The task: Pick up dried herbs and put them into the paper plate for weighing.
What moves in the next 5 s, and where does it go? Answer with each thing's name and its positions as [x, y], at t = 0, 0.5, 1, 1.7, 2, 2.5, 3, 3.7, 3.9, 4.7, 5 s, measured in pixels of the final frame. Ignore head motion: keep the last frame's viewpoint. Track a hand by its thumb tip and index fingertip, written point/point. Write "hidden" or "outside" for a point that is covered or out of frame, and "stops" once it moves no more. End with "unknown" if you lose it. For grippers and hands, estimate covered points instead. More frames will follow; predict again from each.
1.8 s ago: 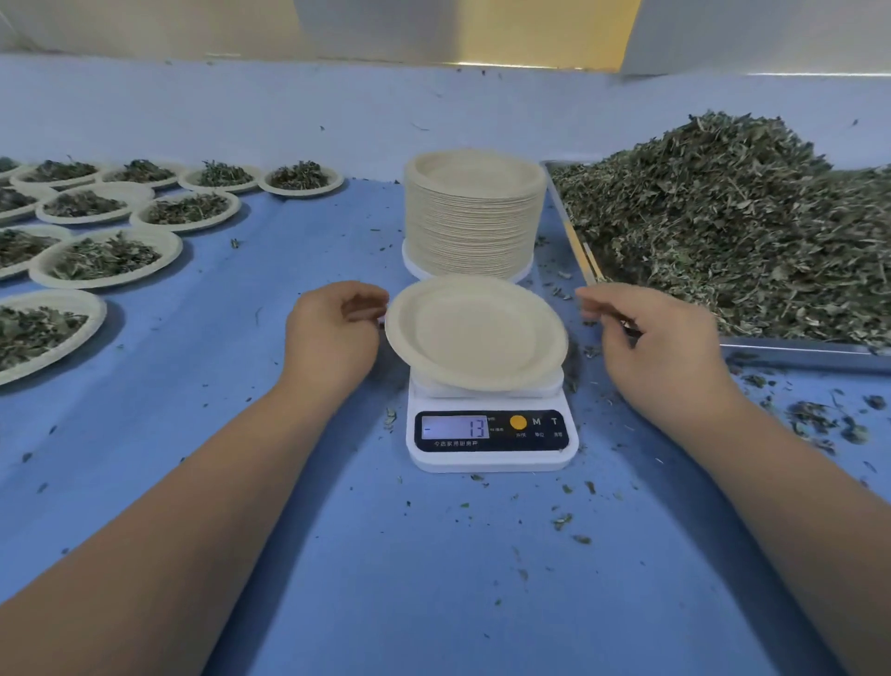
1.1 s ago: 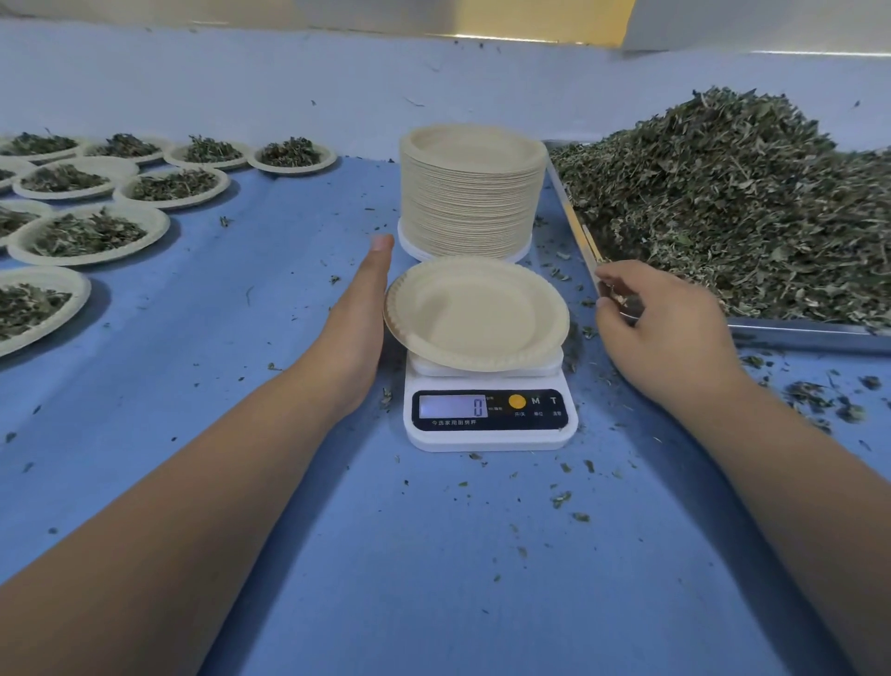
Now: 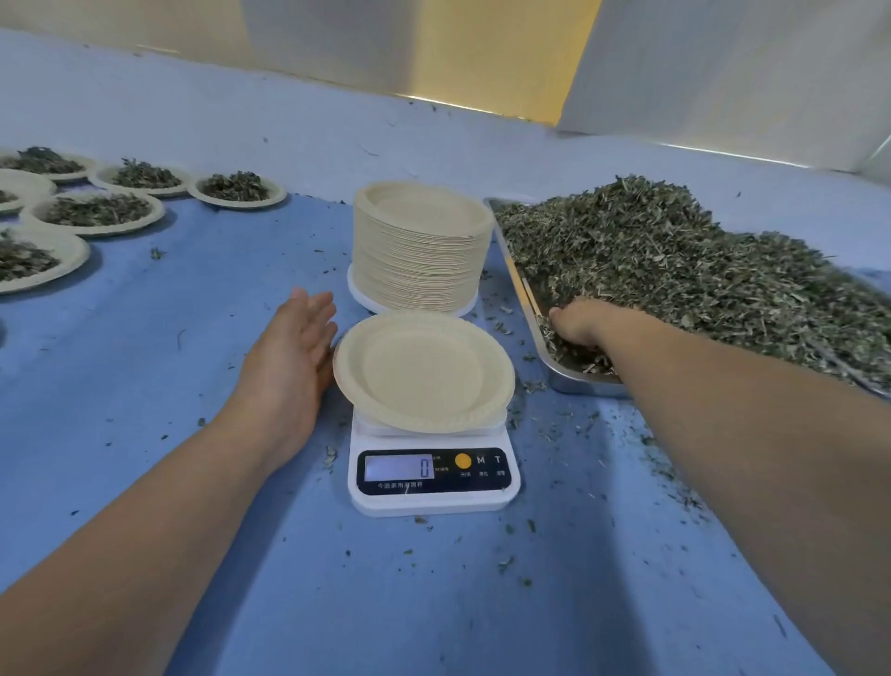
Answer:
handful of dried herbs: hidden hidden hidden [557, 342] [573, 323] [531, 259] [423, 375] stops
left hand: [301, 289]/[328, 290] [312, 294]/[340, 292] [318, 294]/[341, 293] [322, 301]/[334, 292] [326, 302]/[337, 293] [332, 302]/[340, 296] [333, 304]/[347, 299] [338, 310]/[351, 302] [344, 308]/[355, 304] [348, 314]/[364, 310] [348, 316]/[363, 313]
right hand: [552, 312]/[576, 310] [537, 292]/[557, 308] [541, 345]/[559, 346] [558, 311]/[576, 348] [583, 300]/[597, 339] [528, 221]/[539, 267] [420, 261]/[430, 291] [547, 331]/[576, 376] [551, 332]/[590, 378] [580, 334]/[607, 364] [561, 323]/[595, 369]

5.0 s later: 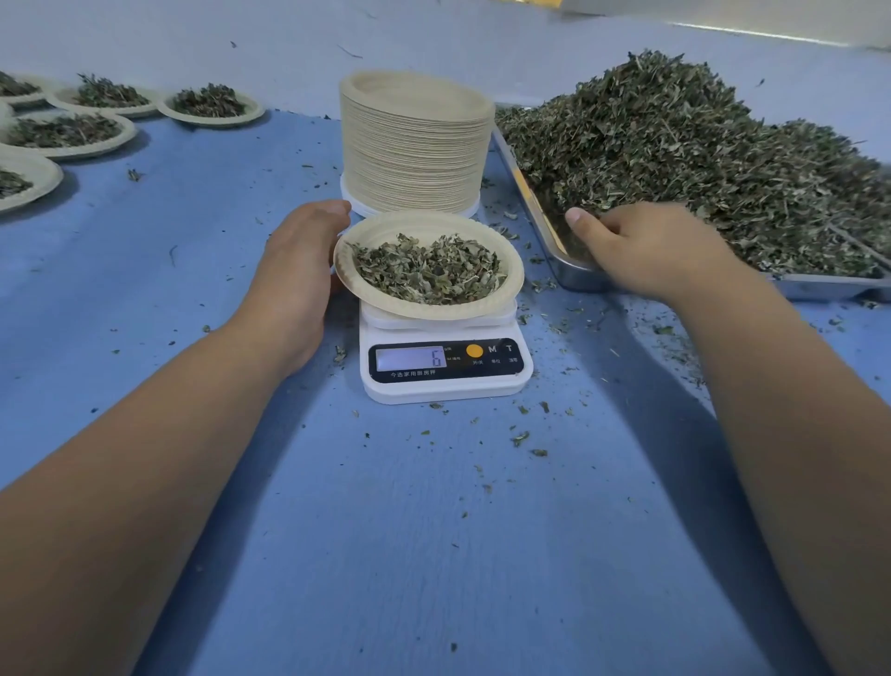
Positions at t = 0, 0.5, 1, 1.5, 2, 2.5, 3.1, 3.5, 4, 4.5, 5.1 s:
small handful of dried herbs: hidden hidden hidden hidden hidden [577, 242] [563, 225] [540, 145] [412, 241] stops
right hand: [571, 211]/[606, 264] [581, 219]/[622, 269] [542, 230]/[576, 278] [615, 224]/[646, 250] [598, 224]/[622, 238] [574, 215]/[594, 239] [560, 183]/[586, 237] [535, 103]/[555, 163] [396, 101]/[390, 170] [469, 92]/[468, 189] [570, 232]/[583, 224]

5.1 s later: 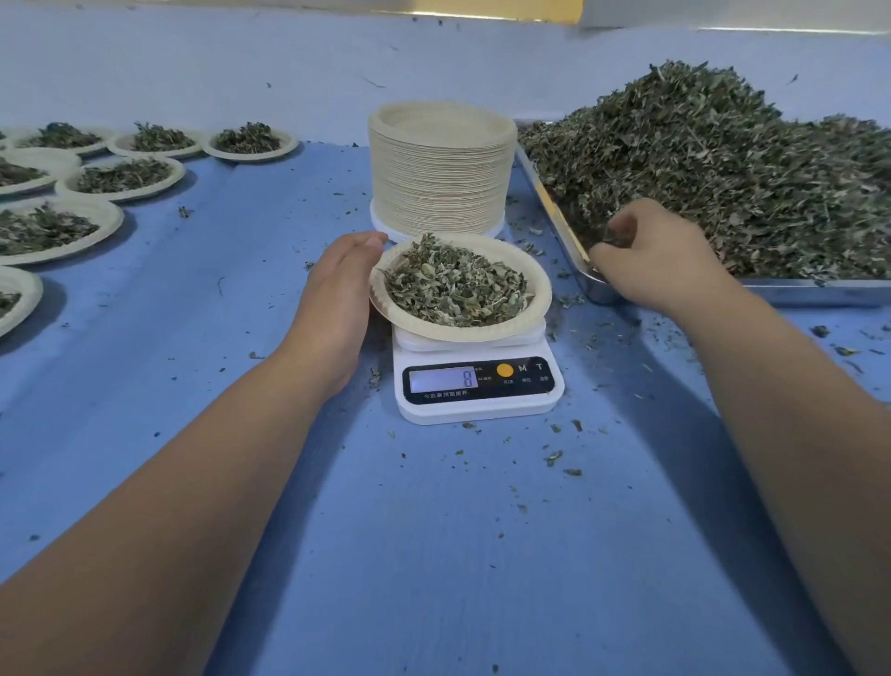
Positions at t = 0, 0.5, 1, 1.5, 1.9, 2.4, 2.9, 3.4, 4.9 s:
pinch of dried herbs: hidden [433, 247] [423, 249] [470, 214] [464, 199] [603, 248] hidden hidden hidden
left hand: [381, 245]/[396, 244] [381, 249]/[397, 243] [382, 249]/[395, 244] [381, 248]/[398, 244] [379, 247]/[398, 244] [379, 251]/[398, 245] [385, 254]/[407, 241] [404, 259]/[429, 238] [389, 253]/[407, 241]
right hand: [597, 247]/[609, 238] [455, 227]/[457, 220] [403, 240]/[416, 242] [461, 193]/[467, 199] [453, 182]/[460, 184] [613, 221]/[604, 218] [533, 220]/[525, 236] [457, 267]/[452, 251] [552, 245]/[545, 258]

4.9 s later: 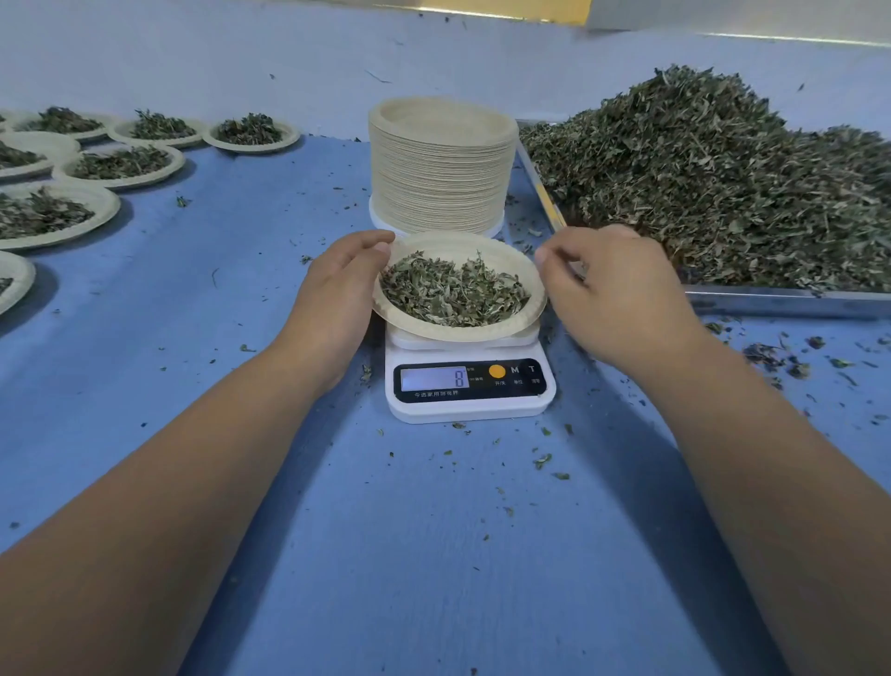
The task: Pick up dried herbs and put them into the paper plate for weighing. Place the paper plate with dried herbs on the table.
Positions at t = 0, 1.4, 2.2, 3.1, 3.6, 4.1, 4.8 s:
beige paper plate: [458, 286] [326, 252] [217, 175] [224, 166] stops
handful of dried herbs: [455, 290] [307, 253] [199, 173] [213, 165] stops
small handful of dried herbs: [444, 272] [300, 235] [197, 167] [210, 159] stops
left hand: [384, 250]/[403, 238] [240, 232]/[262, 215] [114, 207]/[160, 201] [114, 201]/[169, 196] [146, 201]/[181, 197] [284, 212]/[294, 171] [436, 136]/[447, 136]
right hand: [549, 247]/[541, 259] [357, 295]/[379, 263] [225, 200]/[265, 194] [232, 191]/[283, 165] [254, 228]/[282, 192] [301, 262]/[295, 219] [591, 247]/[605, 284]

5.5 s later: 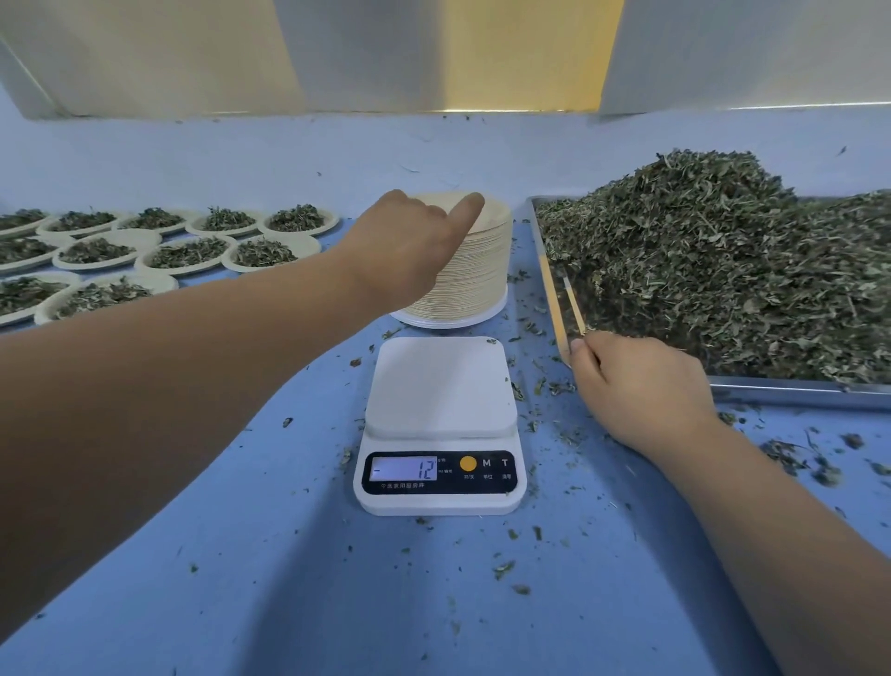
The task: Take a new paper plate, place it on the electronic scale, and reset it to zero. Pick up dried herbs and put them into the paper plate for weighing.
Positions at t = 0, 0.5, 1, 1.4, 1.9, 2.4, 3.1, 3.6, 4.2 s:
beige paper plate: [448, 210] [462, 207] [483, 309] [437, 363] [413, 368] stops
left hand: [410, 235]/[468, 186] [407, 222]/[430, 222] [409, 290]/[422, 269] [364, 356]/[371, 317] [339, 379]/[363, 329] [338, 382]/[365, 341] [337, 335]/[388, 298] [587, 294]/[602, 285] [592, 307]/[607, 300]
right hand: [581, 334]/[603, 377] [582, 336]/[600, 377] [570, 333]/[562, 298] [542, 361]/[526, 333] [576, 355]/[547, 349] [576, 353]/[548, 349] [570, 352]/[544, 344] [594, 311]/[600, 303] [629, 282]/[632, 291]

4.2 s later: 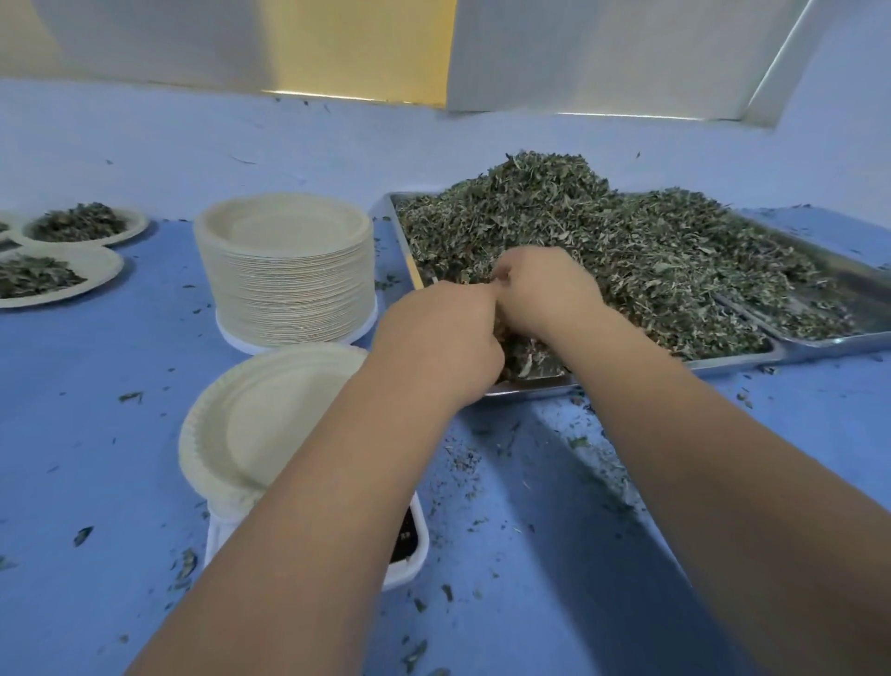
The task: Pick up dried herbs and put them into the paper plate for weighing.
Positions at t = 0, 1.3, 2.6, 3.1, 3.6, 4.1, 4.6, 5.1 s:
handful of dried herbs: hidden hidden [475, 314] [338, 260] [302, 408] stops
left hand: [470, 320]/[483, 309] [398, 318]/[417, 299] [108, 429]/[149, 394] [152, 404]/[173, 387] [160, 395]/[186, 379] [167, 405]/[209, 385] [171, 405]/[208, 394] [167, 404]/[205, 397]
right hand: [499, 285]/[503, 293] [440, 320]/[465, 339] [477, 292]/[481, 314] [324, 209]/[319, 222] [254, 324]/[243, 324] [476, 322]/[473, 310] [442, 337]/[476, 373] [459, 313]/[486, 353]

